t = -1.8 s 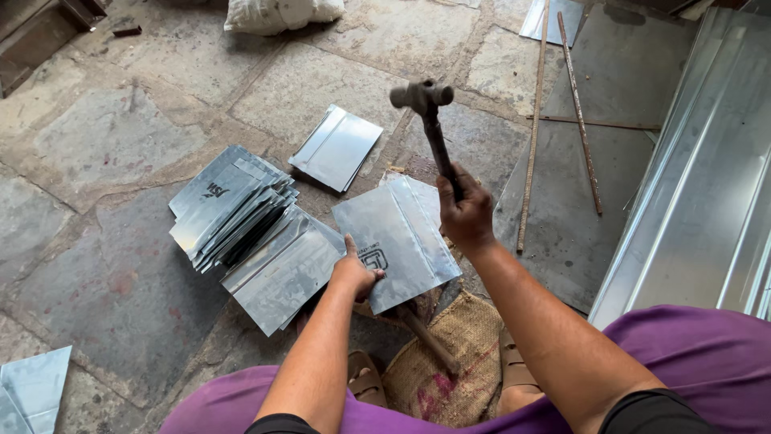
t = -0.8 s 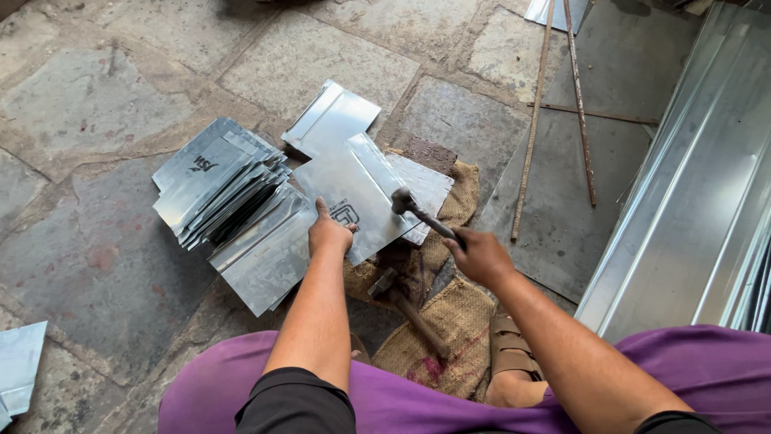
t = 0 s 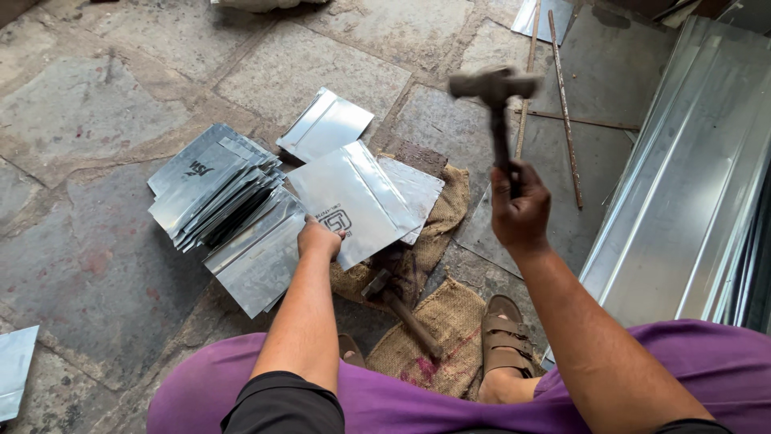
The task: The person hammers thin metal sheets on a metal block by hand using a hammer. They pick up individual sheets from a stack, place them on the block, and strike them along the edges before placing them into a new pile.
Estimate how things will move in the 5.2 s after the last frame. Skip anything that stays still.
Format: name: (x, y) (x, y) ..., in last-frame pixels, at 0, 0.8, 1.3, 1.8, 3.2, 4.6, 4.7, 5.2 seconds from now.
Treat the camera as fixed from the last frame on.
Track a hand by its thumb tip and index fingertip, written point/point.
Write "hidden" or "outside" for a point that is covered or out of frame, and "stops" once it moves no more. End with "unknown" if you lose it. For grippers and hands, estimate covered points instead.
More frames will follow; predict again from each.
ball-peen hammer with metal handle: (500, 130) (609, 130) (591, 120) (573, 108) (484, 184) (504, 310) (503, 313) (505, 334)
metal sheet with square black stamp: (354, 203) (357, 159) (368, 207) (371, 211) (359, 203) (328, 192) (312, 197) outside
left hand: (345, 234)/(304, 215) (337, 171)/(327, 170) (312, 220)/(297, 194) (360, 233)/(324, 230) (331, 200)/(318, 200) (274, 183)/(278, 185) (260, 186)/(262, 189) outside
right hand: (491, 176)/(495, 176) (531, 154)/(521, 167) (555, 139)/(537, 151) (565, 147)/(545, 137) (470, 206)/(474, 203) (471, 312)/(457, 292) (476, 311)/(460, 293) (479, 307)/(456, 287)

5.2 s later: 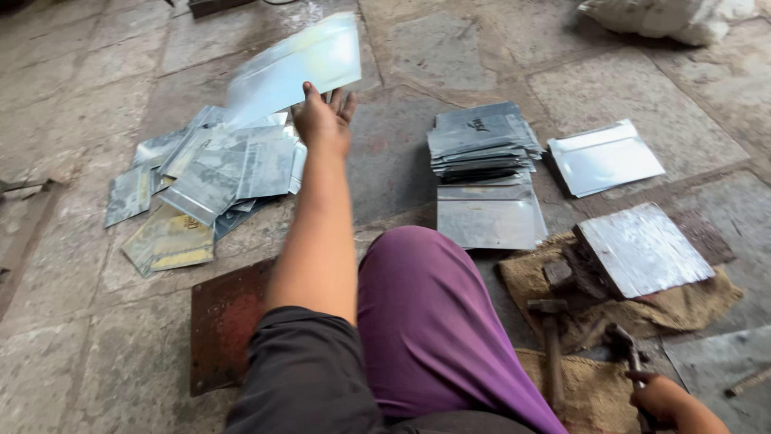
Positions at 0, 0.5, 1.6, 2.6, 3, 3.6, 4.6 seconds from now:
ball-peen hammer with metal handle: (635, 364) (635, 355) (617, 298) (646, 348) (652, 365) stops
metal sheet with square black stamp: (295, 68) (206, 188) hidden hidden hidden hidden hidden
ridged metal sheet with yellowish stain: (488, 215) (488, 215) (485, 215) (554, 184) (622, 153) (607, 255) (594, 241)
left hand: (304, 89)/(297, 97) (417, 139)/(420, 145) (449, 226)/(439, 229) unknown
right hand: (617, 398)/(607, 364) (636, 386)/(633, 359) (648, 364)/(657, 361) (618, 415)/(613, 406) (641, 326)/(651, 317) (695, 289)/(683, 289) (644, 309)/(647, 315)

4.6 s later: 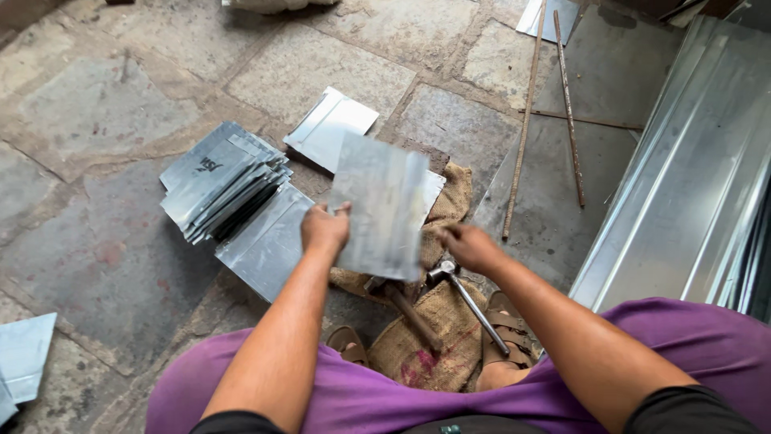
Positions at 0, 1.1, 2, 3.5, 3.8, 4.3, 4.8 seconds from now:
ball-peen hammer with metal handle: (469, 303) (460, 293) (459, 293) (460, 294) (460, 294) (450, 289) (447, 291)
ridged metal sheet with yellowish stain: (378, 207) (363, 223) (381, 216) (383, 206) (397, 206) (387, 214) (387, 214)
left hand: (348, 203)/(326, 206) (343, 221)/(320, 225) (353, 199)/(345, 205) (360, 220)/(328, 203) (377, 225)/(361, 224) (267, 417)/(245, 337) outside
right hand: (441, 235)/(444, 235) (467, 325)/(472, 319) (467, 320)/(468, 311) (466, 332)/(476, 326) (468, 325)/(477, 321) (474, 303)/(470, 293) (490, 284)/(473, 279)

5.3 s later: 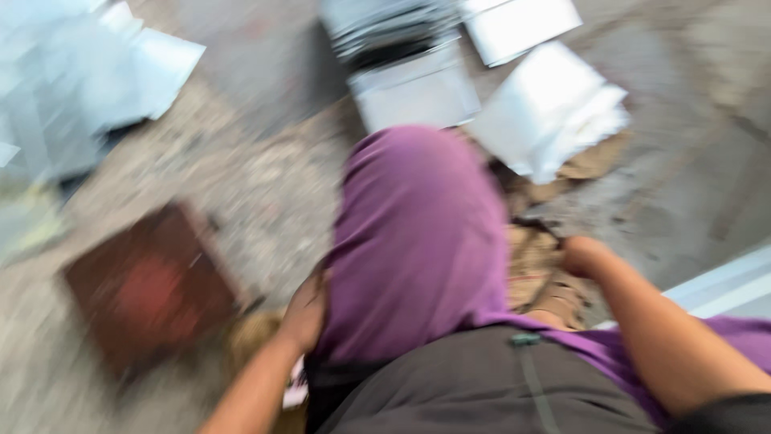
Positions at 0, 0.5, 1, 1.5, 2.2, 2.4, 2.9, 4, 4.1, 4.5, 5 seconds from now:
ball-peen hammer with metal handle: (554, 236) (540, 233) (551, 246) (561, 257) outside outside outside (666, 126) outside (605, 182) outside
ridged metal sheet with yellowish stain: (540, 108) (540, 108) (540, 108) (540, 108) (518, 145) (516, 142) (526, 126) stops
left hand: (326, 270)/(325, 259) (325, 203)/(324, 197) (319, 141)/(318, 140) (631, 60)/(615, 50) (504, 144)/(463, 119) (490, 133)/(465, 127) (516, 108)/(481, 90) (511, 109)/(476, 95) (512, 107)/(475, 92) (510, 107)/(477, 95) (513, 117)/(478, 92)
right hand: (571, 266)/(562, 260) (562, 264)/(556, 257) (548, 252)/(546, 248) (570, 276)/(567, 277) outside outside/(762, 165) outside (640, 173)/(638, 182) (704, 144)/(694, 163) (595, 219)/(599, 223) (729, 163)/(708, 175)

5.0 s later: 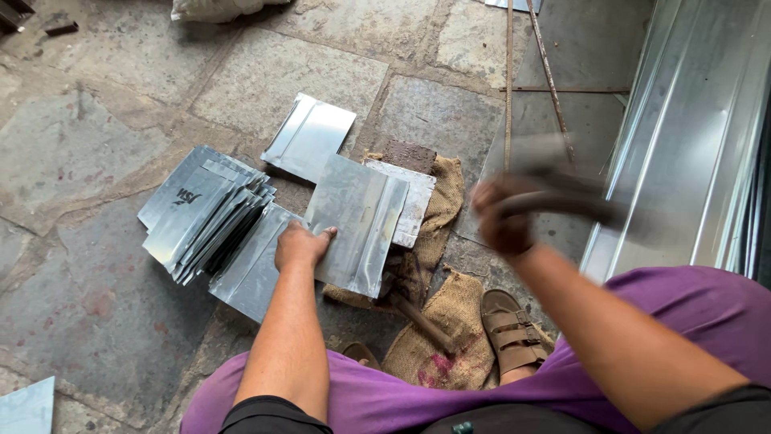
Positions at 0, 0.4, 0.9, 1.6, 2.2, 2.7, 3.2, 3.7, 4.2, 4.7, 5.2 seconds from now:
ball-peen hammer with metal handle: (572, 205) (465, 158) (433, 215) (440, 215) (430, 236) (657, 187) (454, 157) (435, 220) (561, 217) (519, 148) (428, 213)
ridged metal sheet with yellowish stain: (354, 225) (354, 219) (358, 215) (353, 210) (355, 209) (352, 201) (353, 198) (351, 201) (352, 201) (345, 197) (343, 195)
left hand: (337, 231)/(298, 229) (334, 224)/(302, 225) (337, 229)/(306, 213) (332, 225)/(301, 209) (348, 238)/(311, 195) (349, 232)/(307, 198) (346, 230)/(309, 196) (343, 229)/(307, 197) (353, 242)/(316, 201) (351, 235)/(310, 200) (349, 233)/(308, 200)
right hand: (484, 192)/(481, 205) (464, 194)/(473, 174) (458, 254)/(455, 249) (461, 251)/(462, 251) (460, 248)/(455, 251) (512, 179)/(516, 197) (462, 199)/(465, 204) (466, 254)/(464, 252) (474, 203)/(474, 204) (480, 185)/(489, 190) (454, 245)/(456, 250)

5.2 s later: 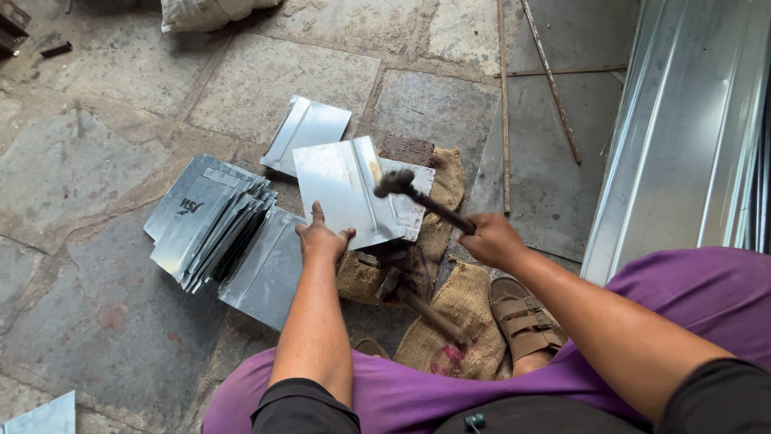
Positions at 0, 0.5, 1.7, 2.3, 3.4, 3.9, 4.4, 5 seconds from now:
ball-peen hammer with metal handle: (431, 206) (519, 190) (482, 155) (466, 144) (415, 182) (421, 217) (433, 188) (439, 175)
left hand: (355, 231)/(313, 202) (362, 239)/(320, 206) (361, 240)/(321, 206) (361, 241)/(321, 205) (362, 244)/(323, 206) (363, 245)/(324, 206) (362, 246)/(322, 207) (364, 251)/(324, 212)
right hand: (460, 236)/(462, 241) (464, 185)/(465, 191) (455, 188)/(454, 177) (451, 177)/(449, 160) (421, 197)/(423, 191) (425, 224)/(425, 217) (429, 209)/(429, 205) (429, 190)/(426, 177)

